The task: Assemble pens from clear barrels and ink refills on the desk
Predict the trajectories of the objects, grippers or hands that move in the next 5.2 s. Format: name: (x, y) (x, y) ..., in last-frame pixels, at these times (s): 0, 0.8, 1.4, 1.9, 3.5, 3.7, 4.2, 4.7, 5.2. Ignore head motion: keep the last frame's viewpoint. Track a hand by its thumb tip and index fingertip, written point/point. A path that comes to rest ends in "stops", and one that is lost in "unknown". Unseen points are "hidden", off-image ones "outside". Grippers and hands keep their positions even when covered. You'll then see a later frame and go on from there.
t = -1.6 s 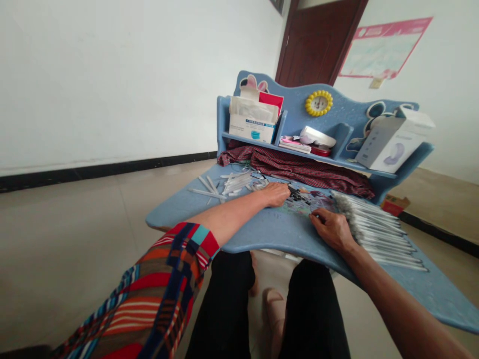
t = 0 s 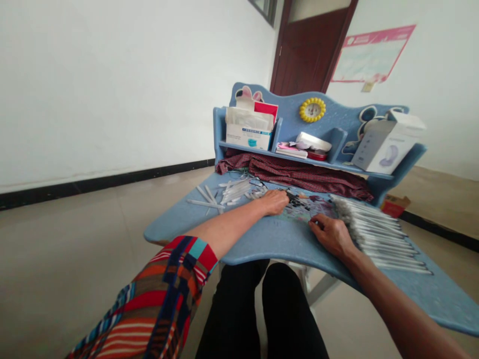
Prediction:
clear pen barrel: hidden hidden hidden hidden hidden (278, 174) (307, 194) (306, 202) (303, 203)
left hand: (282, 204)/(283, 204) (281, 201)/(280, 202) (280, 200)/(279, 202) (279, 200)/(277, 202) (276, 204)/(281, 206) (276, 204)/(280, 206) (276, 196)/(279, 199) (277, 205)/(278, 208) (295, 185)/(294, 185)
right hand: (311, 222)/(310, 223) (310, 220)/(306, 223) (310, 220)/(307, 223) (310, 221)/(306, 224) (278, 182)/(278, 177) (286, 177)/(284, 177) (310, 196)/(308, 200) (307, 207)/(304, 208) (304, 209)/(300, 211)

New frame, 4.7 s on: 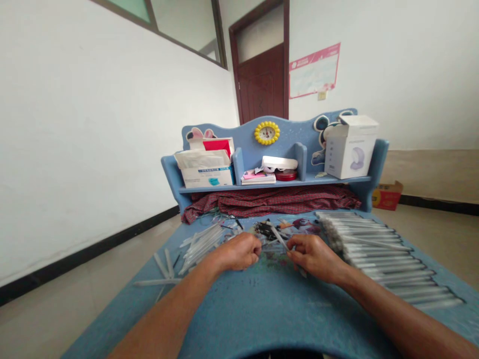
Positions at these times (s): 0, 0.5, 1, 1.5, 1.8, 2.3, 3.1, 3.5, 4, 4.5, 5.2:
clear pen barrel: (287, 248) (281, 253) (282, 253) (281, 256) (281, 258) (282, 255) stops
left hand: (254, 261)/(257, 264) (265, 234)/(265, 231) (263, 234)/(268, 232) (264, 238)/(270, 238) (262, 241)/(269, 241) (264, 238)/(271, 236) (266, 232)/(266, 235) (268, 234)/(265, 241) (269, 232)/(265, 240) (268, 235)/(266, 238) (267, 237)/(267, 240)
right hand: (289, 255)/(287, 257) (285, 261)/(282, 263) (286, 261)/(284, 263) (288, 263)/(284, 265) (288, 264)/(284, 266) (287, 262)/(284, 264) stops

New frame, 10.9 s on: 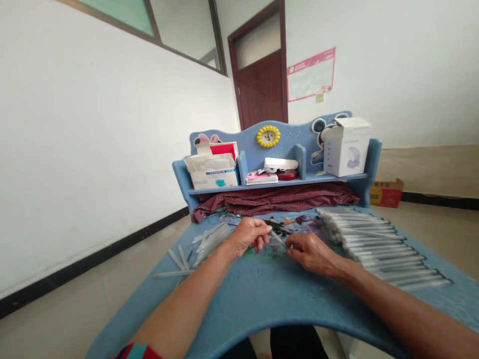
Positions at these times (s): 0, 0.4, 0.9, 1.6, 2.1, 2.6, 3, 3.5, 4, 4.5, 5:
clear pen barrel: (284, 244) (286, 244) (289, 248) (289, 251) (293, 260) (295, 254) (303, 231) (301, 229) (300, 227) (299, 222) (295, 232)
left hand: (273, 229)/(270, 235) (274, 225)/(271, 234) (273, 227)/(276, 228) (274, 222)/(274, 226) (279, 231)/(279, 229) (271, 222)/(274, 220) (261, 229)/(262, 234) (274, 223)/(278, 223) (272, 220)/(275, 221) (281, 247)/(285, 245) (289, 257)/(288, 255)
right hand: (290, 252)/(288, 255) (290, 250)/(288, 254) (289, 251)/(288, 254) (287, 248)/(285, 253) (284, 252)/(286, 258) (289, 245)/(288, 253) (299, 220)/(302, 229) (298, 220)/(303, 229) (299, 217)/(303, 226) (301, 216)/(301, 219) (292, 229)/(294, 232)

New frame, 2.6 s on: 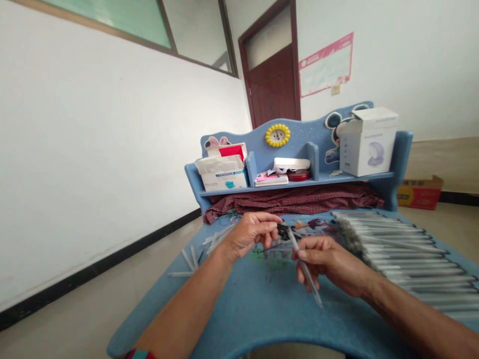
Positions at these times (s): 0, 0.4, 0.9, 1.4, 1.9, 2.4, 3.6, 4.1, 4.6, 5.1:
clear pen barrel: (304, 265) (314, 239) (312, 236) (312, 233) (310, 228) (305, 238) (295, 250) (290, 241) (291, 238) (300, 242)
left hand: (278, 227)/(282, 225) (269, 233)/(270, 238) (284, 226)/(289, 226) (282, 222)/(285, 223) (291, 254)/(295, 251) (299, 265)/(298, 262) (292, 274)/(296, 271) (291, 265)/(292, 268) (294, 263)/(294, 267) (293, 271)/(290, 271)
right hand: (298, 255)/(296, 262) (310, 226)/(314, 236) (309, 225)/(315, 236) (310, 223)/(315, 232) (312, 222)/(312, 225) (302, 236)/(304, 239) (292, 254)/(292, 262) (292, 248)/(291, 253) (292, 246)/(291, 250) (298, 248)/(297, 253)

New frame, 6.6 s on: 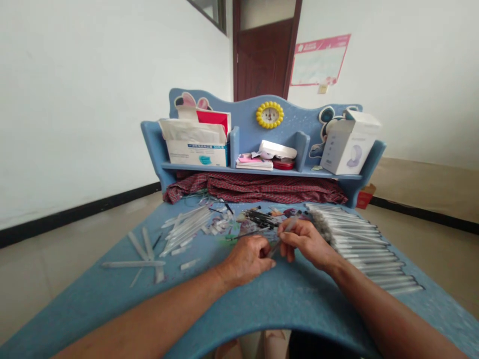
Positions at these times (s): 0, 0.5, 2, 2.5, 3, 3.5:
clear pen barrel: (281, 238) (284, 241) (284, 235) (288, 232) (289, 234) (292, 234)
left hand: (273, 265)/(267, 262) (272, 265)/(266, 264) (272, 258)/(266, 257) (272, 255)/(264, 266) (274, 260)/(268, 264) (271, 260)/(272, 261)
right hand: (279, 235)/(279, 237) (277, 238)/(280, 243) (283, 229)/(284, 231) (287, 227)/(287, 229) (286, 231)/(286, 232) (288, 234)/(289, 233)

